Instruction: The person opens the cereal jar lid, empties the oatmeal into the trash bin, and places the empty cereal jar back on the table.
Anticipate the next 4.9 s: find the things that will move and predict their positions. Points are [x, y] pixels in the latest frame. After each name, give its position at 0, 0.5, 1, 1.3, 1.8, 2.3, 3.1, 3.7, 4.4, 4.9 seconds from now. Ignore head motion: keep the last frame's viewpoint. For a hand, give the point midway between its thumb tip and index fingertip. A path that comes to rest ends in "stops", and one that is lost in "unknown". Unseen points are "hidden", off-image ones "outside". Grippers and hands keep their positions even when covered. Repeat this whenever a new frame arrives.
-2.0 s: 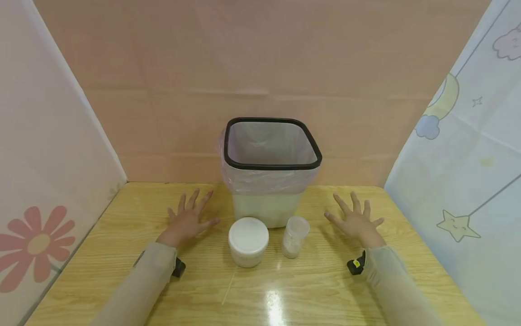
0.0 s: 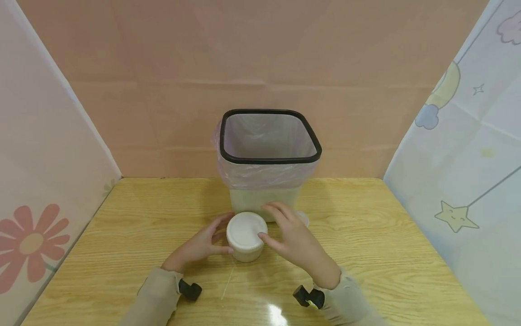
right hand: [263, 222] [252, 228] [248, 232] [248, 234] [248, 234] [249, 233] [253, 236] [258, 238] stops

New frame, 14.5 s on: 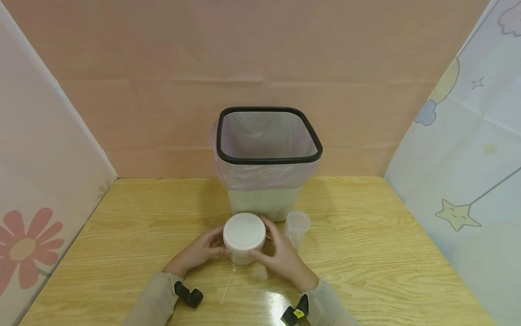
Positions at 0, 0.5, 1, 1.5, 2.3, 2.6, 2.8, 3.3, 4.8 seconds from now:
round white jar lid: [244, 232] [245, 232] [244, 232] [244, 232] [245, 229] [246, 226] [248, 222] [259, 223] [285, 275]
right hand: [257, 236] [256, 236] [248, 243] [246, 247] [248, 243] [252, 238] [256, 233] [272, 229] [298, 260]

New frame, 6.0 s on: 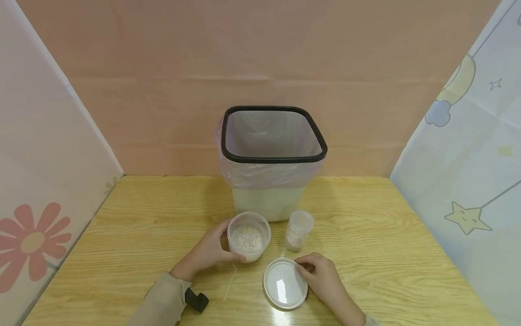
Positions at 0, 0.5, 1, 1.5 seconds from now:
wide translucent plastic cereal jar: [249, 237] [261, 235] [284, 223] [294, 176]
left hand: [247, 240] [257, 238] [277, 226] [288, 177]
right hand: [300, 270] [295, 254] [294, 235] [307, 180]

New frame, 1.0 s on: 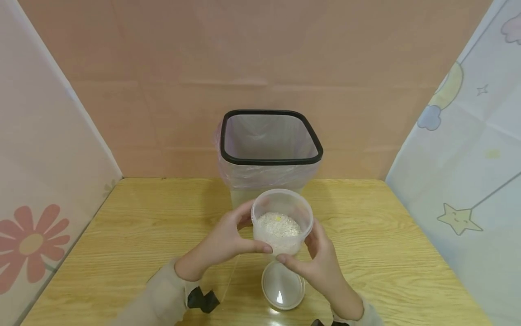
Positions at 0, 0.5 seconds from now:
wide translucent plastic cereal jar: [282, 223] [292, 176]
left hand: [275, 226] [285, 178]
right hand: [291, 235] [304, 180]

